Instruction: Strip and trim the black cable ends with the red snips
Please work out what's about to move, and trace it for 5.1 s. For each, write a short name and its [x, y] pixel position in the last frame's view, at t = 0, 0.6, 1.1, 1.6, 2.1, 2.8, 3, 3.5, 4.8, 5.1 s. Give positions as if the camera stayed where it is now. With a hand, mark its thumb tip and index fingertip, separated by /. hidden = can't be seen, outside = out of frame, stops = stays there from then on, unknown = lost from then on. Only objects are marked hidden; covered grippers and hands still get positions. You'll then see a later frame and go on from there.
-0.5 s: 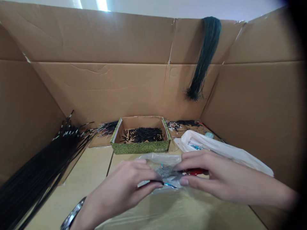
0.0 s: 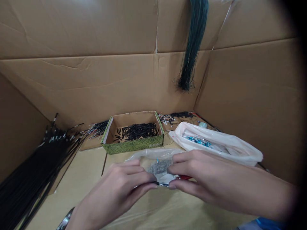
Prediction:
red snips: [183, 177] [171, 145] [186, 170] [169, 163] [176, 176] [181, 171] [180, 165] [191, 149] [153, 148] [141, 160]
black cable: [156, 183] [160, 179] [148, 168] [145, 155] [153, 172] [160, 183] [161, 179] [151, 160] [123, 147] [120, 141]
left hand: [153, 186]/[158, 189] [157, 183]/[163, 184] [150, 170]/[156, 179] [143, 158]/[147, 161] [156, 177]/[155, 185] [160, 188]/[165, 189] [156, 180]/[163, 177] [147, 165]/[155, 162] [126, 151]/[133, 150] [121, 144]/[130, 148]
right hand: [170, 184]/[175, 192] [164, 157]/[166, 155] [158, 168]/[162, 174] [154, 163]/[155, 172] [174, 176]/[171, 185] [163, 181]/[169, 183] [165, 172]/[167, 175] [180, 151]/[185, 156] [133, 141]/[133, 150] [134, 147]/[122, 136]

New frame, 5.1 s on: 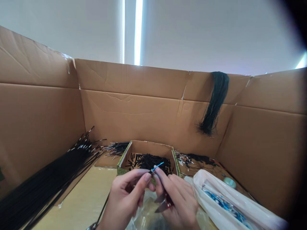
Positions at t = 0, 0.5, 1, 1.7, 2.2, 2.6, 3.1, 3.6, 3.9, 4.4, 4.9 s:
red snips: [166, 202] [191, 185] [183, 182] [187, 186] [182, 186] [178, 180] [176, 178] [173, 185] [173, 184] [174, 185] [169, 179]
black cable: [149, 173] [158, 185] [159, 195] [157, 182] [152, 179] [154, 182] [150, 189] [148, 193] [148, 194] [150, 196] [151, 194]
left hand: [150, 177]/[155, 183] [157, 187]/[160, 195] [160, 198]/[167, 211] [161, 185]/[159, 194] [159, 181]/[154, 194] [158, 185]/[156, 194] [152, 183]/[150, 188] [150, 178]/[151, 185] [150, 178]/[152, 184] [151, 181]/[153, 186] [151, 177]/[157, 182]
right hand: [159, 184]/[154, 169] [173, 181]/[175, 188] [165, 177]/[169, 192] [176, 181]/[169, 179] [162, 180]/[160, 176] [159, 178]/[158, 180] [161, 176]/[157, 166] [163, 183]/[161, 198] [163, 181]/[162, 198] [165, 182]/[163, 198] [162, 179]/[153, 185]

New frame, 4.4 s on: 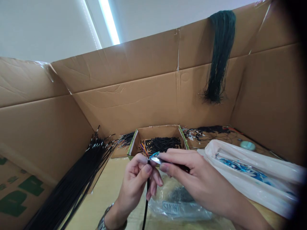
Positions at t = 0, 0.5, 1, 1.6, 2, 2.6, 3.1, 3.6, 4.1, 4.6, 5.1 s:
red snips: [170, 165] [164, 160] [162, 162] [166, 164] [166, 165] [167, 165] [168, 166] [173, 163] [176, 168] [182, 154] [178, 154]
black cable: [149, 179] [149, 178] [149, 179] [149, 180] [149, 181] [150, 181] [149, 181] [145, 182] [154, 193] [163, 168] [161, 165]
left hand: [148, 165]/[151, 169] [147, 162]/[154, 165] [147, 162]/[152, 166] [147, 164]/[153, 169] [147, 164]/[153, 169] [148, 165]/[152, 170] [148, 164]/[154, 171] [145, 163]/[155, 172] [159, 169]/[162, 179] [163, 168]/[170, 178] [159, 171]/[166, 173]
right hand: [160, 164]/[159, 180] [157, 162]/[148, 170] [161, 165]/[152, 172] [161, 166]/[158, 176] [161, 167]/[154, 173] [161, 168]/[153, 172] [159, 165]/[155, 179] [160, 162]/[158, 174] [164, 166]/[161, 166] [165, 161]/[170, 169] [161, 163]/[164, 163]

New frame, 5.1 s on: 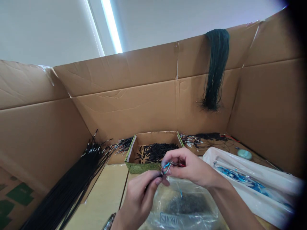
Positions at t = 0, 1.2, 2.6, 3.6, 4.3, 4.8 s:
red snips: [177, 164] hidden [240, 211] [254, 214] [194, 199] [190, 193]
black cable: [160, 175] [160, 187] [155, 170] [158, 181] [158, 171] [158, 175]
clear plastic bag of metal scraps: [183, 206] [183, 206] [183, 206] [183, 206] [173, 205] [181, 207]
left hand: [158, 181]/[165, 183] [165, 188]/[170, 188] [161, 174]/[160, 173] [167, 183]/[165, 187] [160, 181]/[160, 174] [160, 180]/[160, 181]

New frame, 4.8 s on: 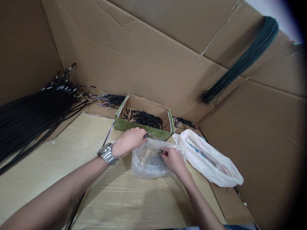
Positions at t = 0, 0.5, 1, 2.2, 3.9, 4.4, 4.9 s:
red snips: [165, 153] [183, 152] [186, 163] hidden hidden hidden [211, 144]
black cable: [145, 135] [146, 133] [147, 141] [146, 80] [137, 148] hidden hidden
left hand: [146, 140]/[144, 140] [150, 138]/[145, 138] [166, 117]/[170, 126] [144, 152]/[149, 147] unknown
right hand: [160, 153]/[160, 154] [179, 151]/[176, 153] [176, 157]/[174, 146] [157, 72]/[154, 72] [185, 148]/[178, 149] unknown

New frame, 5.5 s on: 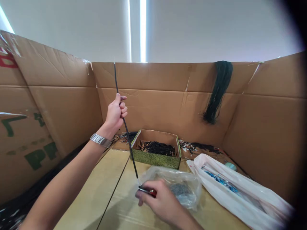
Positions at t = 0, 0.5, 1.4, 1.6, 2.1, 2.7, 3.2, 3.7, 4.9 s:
red snips: [148, 191] [169, 202] [181, 145] [180, 144] [175, 143] [169, 149] [178, 147] [178, 151] [171, 149]
black cable: [126, 128] [99, 126] [162, 152] [166, 153] [162, 151] [159, 148] [159, 151] [158, 152] [155, 154]
left hand: [120, 91]/[126, 99] [101, 101]/[106, 108] [162, 152]/[163, 165] [164, 157]/[161, 170] [160, 154]/[159, 166] [158, 148]/[154, 159] [157, 151]/[153, 166] [156, 153]/[154, 169] [155, 149]/[154, 157]
right hand: [136, 193]/[138, 205] [155, 194]/[156, 196] [176, 139]/[171, 148] [178, 140]/[177, 152] [172, 140]/[171, 149] [162, 145]/[162, 152] [166, 145]/[164, 149] [165, 147]/[162, 152] [160, 149]/[164, 154]

